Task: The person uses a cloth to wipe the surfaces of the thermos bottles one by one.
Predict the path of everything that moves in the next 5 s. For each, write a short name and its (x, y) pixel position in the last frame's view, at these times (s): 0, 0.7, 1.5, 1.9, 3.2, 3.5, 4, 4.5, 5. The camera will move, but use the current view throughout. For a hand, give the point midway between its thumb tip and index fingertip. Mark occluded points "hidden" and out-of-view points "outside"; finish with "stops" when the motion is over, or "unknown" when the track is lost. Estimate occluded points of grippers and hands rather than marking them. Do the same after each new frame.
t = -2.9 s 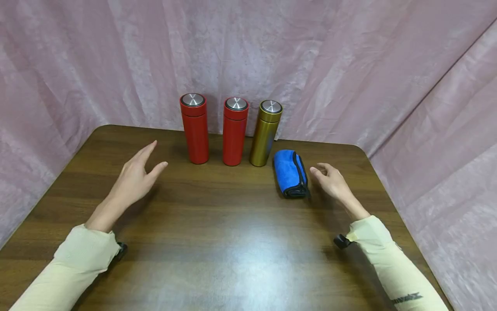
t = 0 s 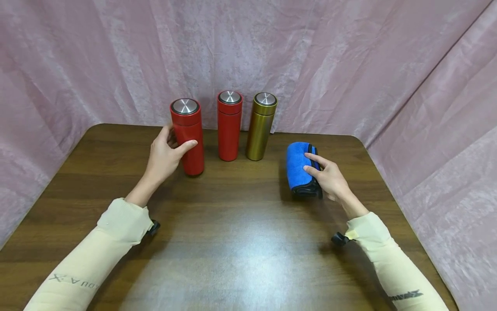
red thermos bottle: (189, 138) (203, 166) (227, 188) (232, 190) stops
folded blue cloth with black trim: (302, 169) (307, 177) (308, 184) (309, 188) (275, 170) (278, 179) (278, 192) (263, 182) (258, 167)
left hand: (188, 132) (201, 160) (225, 184) (230, 188) (227, 188) stops
right hand: (302, 159) (307, 167) (308, 174) (308, 177) (276, 155) (275, 163) (271, 174) (255, 167) (250, 152)

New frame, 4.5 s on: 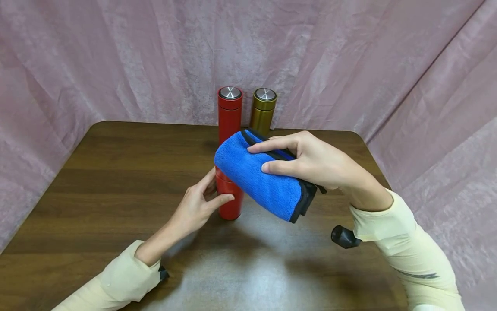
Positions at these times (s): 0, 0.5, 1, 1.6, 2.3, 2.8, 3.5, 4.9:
folded blue cloth with black trim: (262, 175) (257, 160) (272, 163) (274, 179) (258, 164) (264, 157) (278, 171) (261, 171)
right hand: (255, 160) (250, 145) (264, 148) (264, 164) (249, 149) (257, 143) (269, 158) (251, 155)

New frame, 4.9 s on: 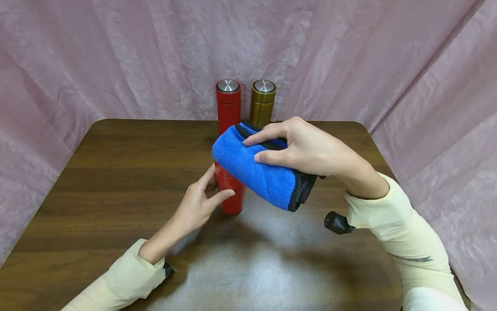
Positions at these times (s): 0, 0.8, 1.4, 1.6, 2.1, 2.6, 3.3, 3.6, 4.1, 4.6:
folded blue cloth with black trim: (259, 167) (259, 145) (258, 136) (257, 146) (257, 167) (256, 187) (254, 200) (256, 197) (260, 190) (262, 162)
right hand: (248, 151) (250, 131) (259, 126) (255, 139) (249, 158) (247, 173) (246, 188) (245, 182) (248, 173) (256, 152)

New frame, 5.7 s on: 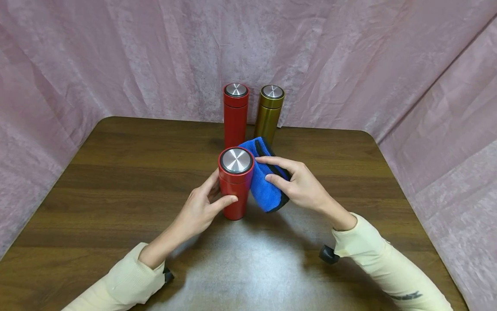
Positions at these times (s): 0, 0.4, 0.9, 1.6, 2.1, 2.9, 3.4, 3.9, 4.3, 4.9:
red thermos bottle: (235, 186) (235, 185) (235, 185) (234, 178) (232, 172) (231, 170) stops
folded blue cloth with black trim: (265, 176) (262, 189) (259, 205) (259, 201) (264, 194) (274, 166) (259, 167) (255, 180) (256, 200) (262, 223)
left hand: (230, 181) (230, 181) (230, 181) (229, 172) (227, 163) (226, 160) stops
right hand: (258, 169) (254, 178) (249, 190) (248, 188) (256, 182) (275, 160) (257, 164) (251, 178) (251, 197) (255, 218)

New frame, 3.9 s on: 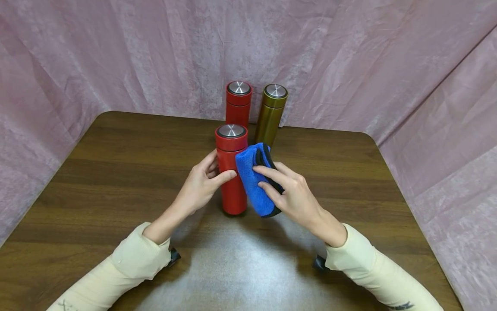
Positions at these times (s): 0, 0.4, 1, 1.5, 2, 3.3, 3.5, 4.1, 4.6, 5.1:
folded blue cloth with black trim: (257, 180) (257, 200) (263, 223) (267, 219) (269, 194) (254, 175) (252, 184) (254, 211) (256, 220) (261, 225)
left hand: (229, 158) (226, 157) (226, 158) (226, 159) (228, 161) (225, 159) (224, 159) (222, 158) stops
right hand: (253, 178) (252, 197) (256, 218) (256, 211) (259, 182) (250, 172) (248, 181) (248, 207) (250, 217) (251, 220)

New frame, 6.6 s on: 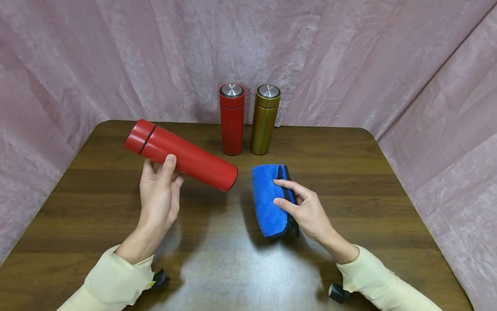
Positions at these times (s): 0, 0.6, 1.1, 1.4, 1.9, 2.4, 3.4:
folded blue cloth with black trim: (273, 200) (257, 193) (253, 179) (251, 183) (247, 202) (247, 213) (256, 184)
right hand: (271, 190) (257, 189) (252, 174) (250, 175) (244, 191) (243, 202) (254, 179)

